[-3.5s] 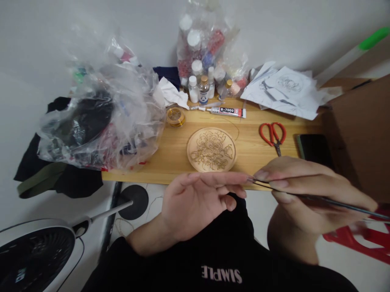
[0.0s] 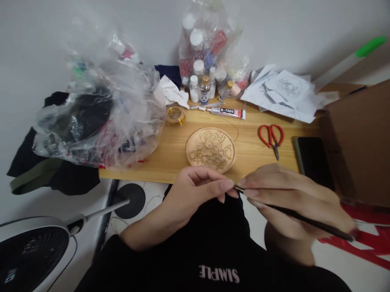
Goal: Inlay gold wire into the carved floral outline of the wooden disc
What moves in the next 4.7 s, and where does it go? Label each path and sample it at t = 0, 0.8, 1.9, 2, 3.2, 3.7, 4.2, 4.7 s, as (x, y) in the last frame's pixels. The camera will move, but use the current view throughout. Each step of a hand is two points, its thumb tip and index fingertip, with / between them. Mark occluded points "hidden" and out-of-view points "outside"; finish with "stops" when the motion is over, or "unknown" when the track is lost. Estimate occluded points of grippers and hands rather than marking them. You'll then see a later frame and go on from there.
black tweezers: (292, 213) (266, 151) (234, 119) (235, 119) (250, 115) stops
left hand: (237, 183)/(232, 192) (153, 196)/(150, 205) (204, 176)/(190, 149) (205, 174)/(191, 147) (199, 158)/(204, 152) (200, 158)/(204, 153) stops
right hand: (246, 199)/(246, 198) (249, 150)/(254, 145) (222, 121)/(226, 119) (224, 119)/(226, 118) (239, 111)/(238, 112) stops

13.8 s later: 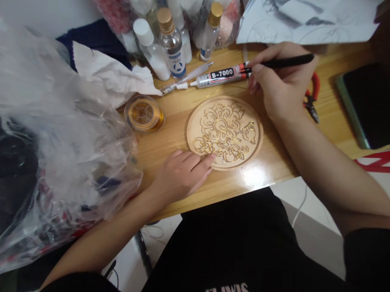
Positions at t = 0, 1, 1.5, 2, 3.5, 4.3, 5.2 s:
left hand: (210, 168)/(214, 157) (210, 168)/(213, 157) (210, 168)/(213, 157) (209, 167)/(213, 157) (210, 167)/(214, 157) (206, 167)/(214, 152) (225, 187)/(223, 147)

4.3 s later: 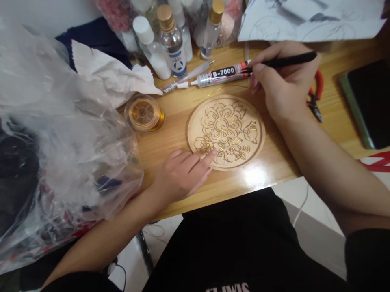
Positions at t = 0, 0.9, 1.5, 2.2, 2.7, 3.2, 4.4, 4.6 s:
left hand: (207, 167)/(215, 152) (226, 187)/(224, 147) (224, 184)/(221, 146) (223, 181)/(222, 148) (224, 181)/(222, 148) (222, 181)/(219, 146) (217, 173)/(214, 159) (215, 171)/(215, 158)

